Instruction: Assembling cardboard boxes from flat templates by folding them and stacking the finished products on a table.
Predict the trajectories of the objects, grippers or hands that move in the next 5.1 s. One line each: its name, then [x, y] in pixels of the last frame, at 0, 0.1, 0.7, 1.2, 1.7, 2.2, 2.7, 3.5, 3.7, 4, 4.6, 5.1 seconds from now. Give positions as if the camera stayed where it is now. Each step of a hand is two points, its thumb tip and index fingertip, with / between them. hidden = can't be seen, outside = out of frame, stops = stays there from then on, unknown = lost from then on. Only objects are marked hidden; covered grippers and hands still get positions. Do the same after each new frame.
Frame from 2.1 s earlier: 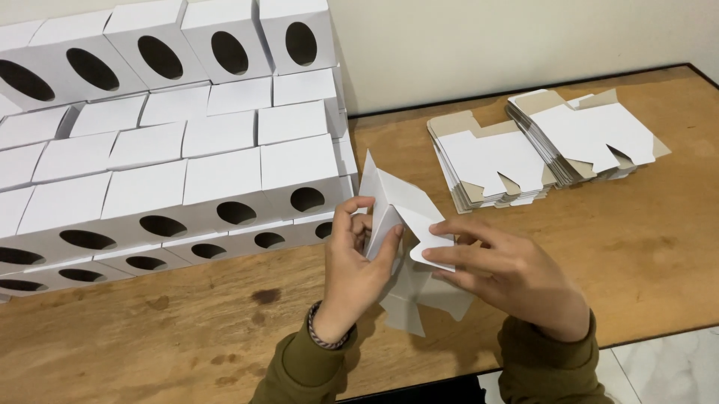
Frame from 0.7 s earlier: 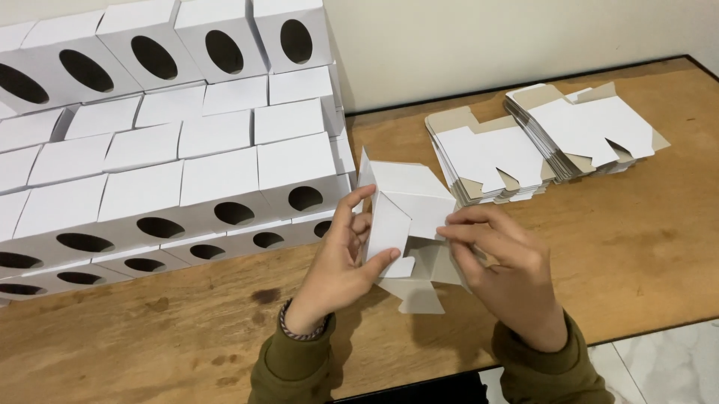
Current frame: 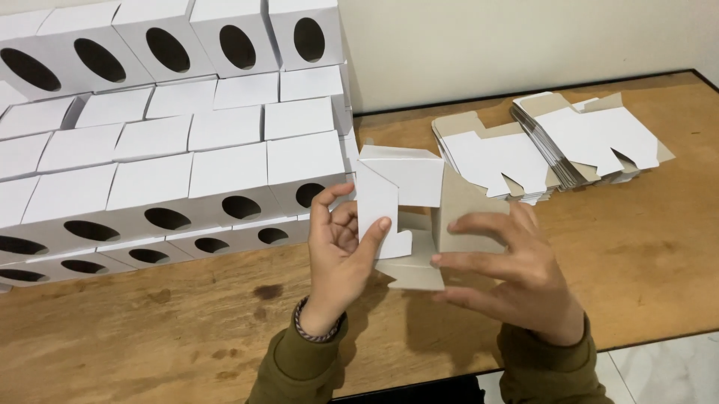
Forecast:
white cardboard box with oval window: [413, 217] [410, 210] [410, 209] [403, 194] [408, 202] [410, 202] [412, 202] [412, 208] [412, 208] [409, 211] [420, 213] [396, 176]
left hand: [386, 222]/[352, 188] [386, 222]/[353, 196] [394, 231]/[360, 205] [395, 225]/[335, 190] [396, 225]/[355, 180] [408, 229]/[365, 178] [407, 232]/[373, 188] [399, 233]/[373, 181] [400, 234]/[372, 181] [395, 233]/[368, 181] [405, 235]/[376, 181] [387, 233]/[342, 191]
right hand: [436, 306]/[440, 261] [432, 269]/[437, 257] [440, 232]/[458, 245] [407, 246]/[467, 192] [448, 228]/[456, 219] [417, 231]/[451, 197] [414, 237]/[434, 196] [421, 234]/[436, 199] [419, 235]/[437, 196] [431, 229]/[439, 193] [458, 203]/[459, 196] [502, 192]/[457, 167]

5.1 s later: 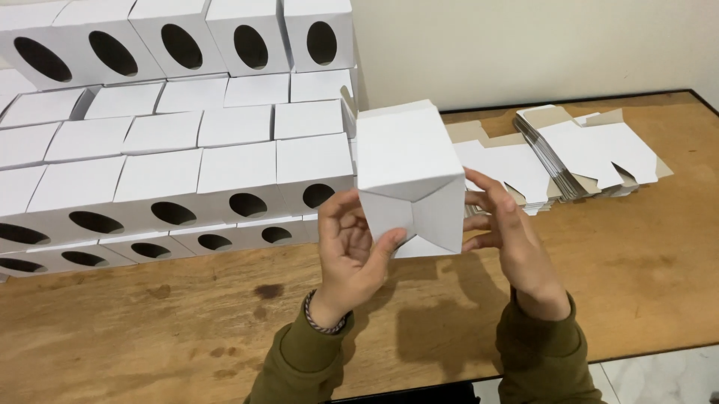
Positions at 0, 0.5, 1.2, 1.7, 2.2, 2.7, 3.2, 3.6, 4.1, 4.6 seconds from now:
white cardboard box with oval window: [409, 180] [461, 153] [396, 211] [409, 218] [421, 223] [431, 215] [431, 214] [437, 210] [438, 220] [418, 215]
left hand: [399, 235]/[356, 192] [373, 227]/[357, 172] [354, 272]/[339, 200] [365, 274]/[372, 203] [381, 271]/[388, 221] [380, 275]/[402, 223] [391, 223]/[376, 178] [397, 230]/[380, 180] [389, 282]/[388, 190] [378, 264]/[363, 169]
right hand: [515, 199]/[467, 173] [439, 223]/[539, 148] [465, 211]/[447, 231] [450, 208]/[457, 236] [465, 203]/[457, 231] [489, 189]/[482, 192] [482, 189]/[478, 189] [490, 182]/[485, 184] [495, 184]/[486, 186] [474, 235]/[476, 216]

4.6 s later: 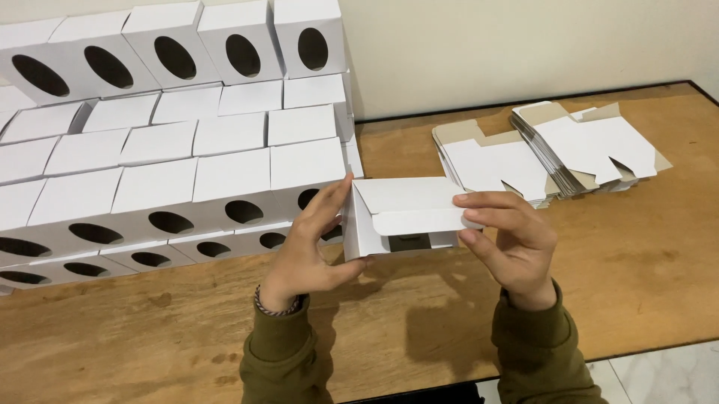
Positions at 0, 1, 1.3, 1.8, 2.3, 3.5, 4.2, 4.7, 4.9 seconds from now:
white cardboard box with oval window: [407, 215] [384, 212] [380, 214] [394, 218] [398, 218] [421, 207] [17, 148] outside outside
left hand: [369, 266]/[351, 172] [363, 261]/[337, 166] [358, 263]/[336, 171] [378, 266]/[362, 175] [381, 266]/[381, 206] [373, 217]/[367, 190] [61, 169]/[36, 158] [7, 113]/[8, 110] [12, 112]/[20, 109]
right hand: [463, 234]/[464, 216] [425, 238]/[421, 238] [426, 236]/[419, 240] [396, 259]/[394, 256] [400, 257]/[393, 257] [455, 240]/[487, 144] [152, 174]/[138, 120] [61, 124]/[52, 83] [64, 123]/[51, 86]

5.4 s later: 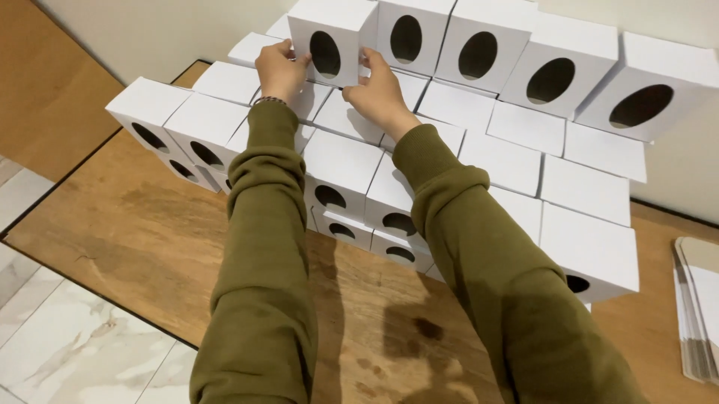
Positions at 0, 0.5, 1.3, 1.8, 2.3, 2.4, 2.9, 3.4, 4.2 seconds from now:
white cardboard box with oval window: [333, 42] [370, 70] stops
white cardboard box template with oval window: [699, 309] [699, 309] [668, 298] outside [602, 226] [599, 236] [569, 251] [586, 253] [598, 255]
left hand: [308, 55]/[290, 42] [693, 172]/[696, 154] outside outside outside outside outside outside outside
right hand: [348, 93]/[364, 49] [689, 163]/[681, 144] outside outside outside outside outside outside outside

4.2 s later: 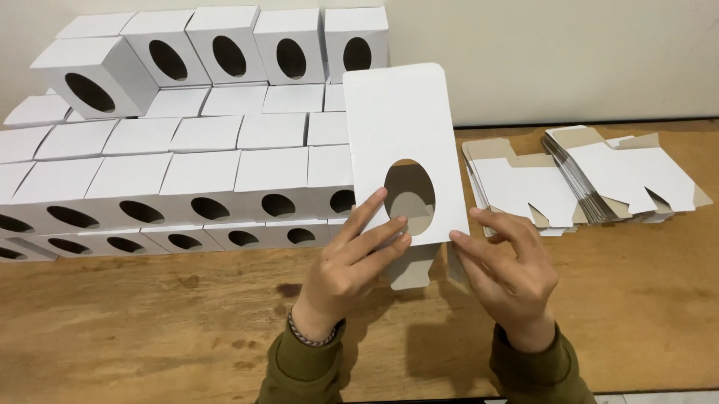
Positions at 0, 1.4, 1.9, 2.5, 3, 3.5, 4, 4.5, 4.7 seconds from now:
white cardboard box template with oval window: [406, 174] [431, 190] [456, 210] [451, 215] [426, 221] [420, 217] [442, 219] [456, 217] [449, 210]
left hand: [403, 247]/[408, 236] [395, 230]/[392, 240] [428, 245]/[408, 218] [436, 277]/[413, 197] [398, 288]/[414, 207] [422, 293]/[438, 218] [413, 301]/[441, 217] [465, 362]/[454, 226] [443, 269]/[437, 238]
right hand: [461, 234]/[455, 235] [492, 227]/[494, 203] [485, 248]/[493, 232] [499, 263]/[488, 249] [474, 262]/[453, 264] [458, 256]/[464, 233] [467, 249]/[485, 230] [469, 248]/[476, 249] [457, 248]/[455, 241]

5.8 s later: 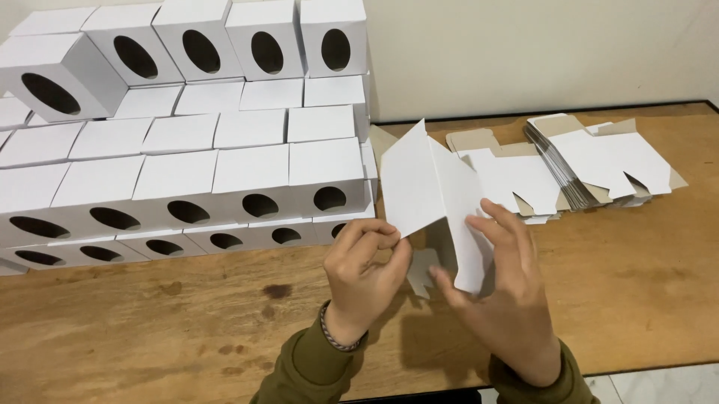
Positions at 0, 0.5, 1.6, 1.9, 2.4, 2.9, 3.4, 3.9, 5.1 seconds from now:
white cardboard box template with oval window: [433, 202] [467, 234] [441, 224] [455, 219] [423, 212] [411, 210] [418, 230] [437, 220] [429, 227]
left hand: [395, 234]/[395, 245] [425, 263]/[417, 223] [397, 263]/[411, 232] [419, 278]/[431, 247] [395, 256]/[392, 261] [384, 249]/[383, 264] [370, 239]/[372, 250] [382, 235]/[381, 249] [387, 251]/[418, 208]
right hand: [435, 267]/[470, 222] [474, 261]/[487, 260] [438, 262]/[448, 252] [461, 234]/[468, 225] [428, 241]/[428, 251] [440, 229]/[438, 228] [459, 257]/[477, 200] [472, 256]/[475, 244] [490, 254]/[462, 233]

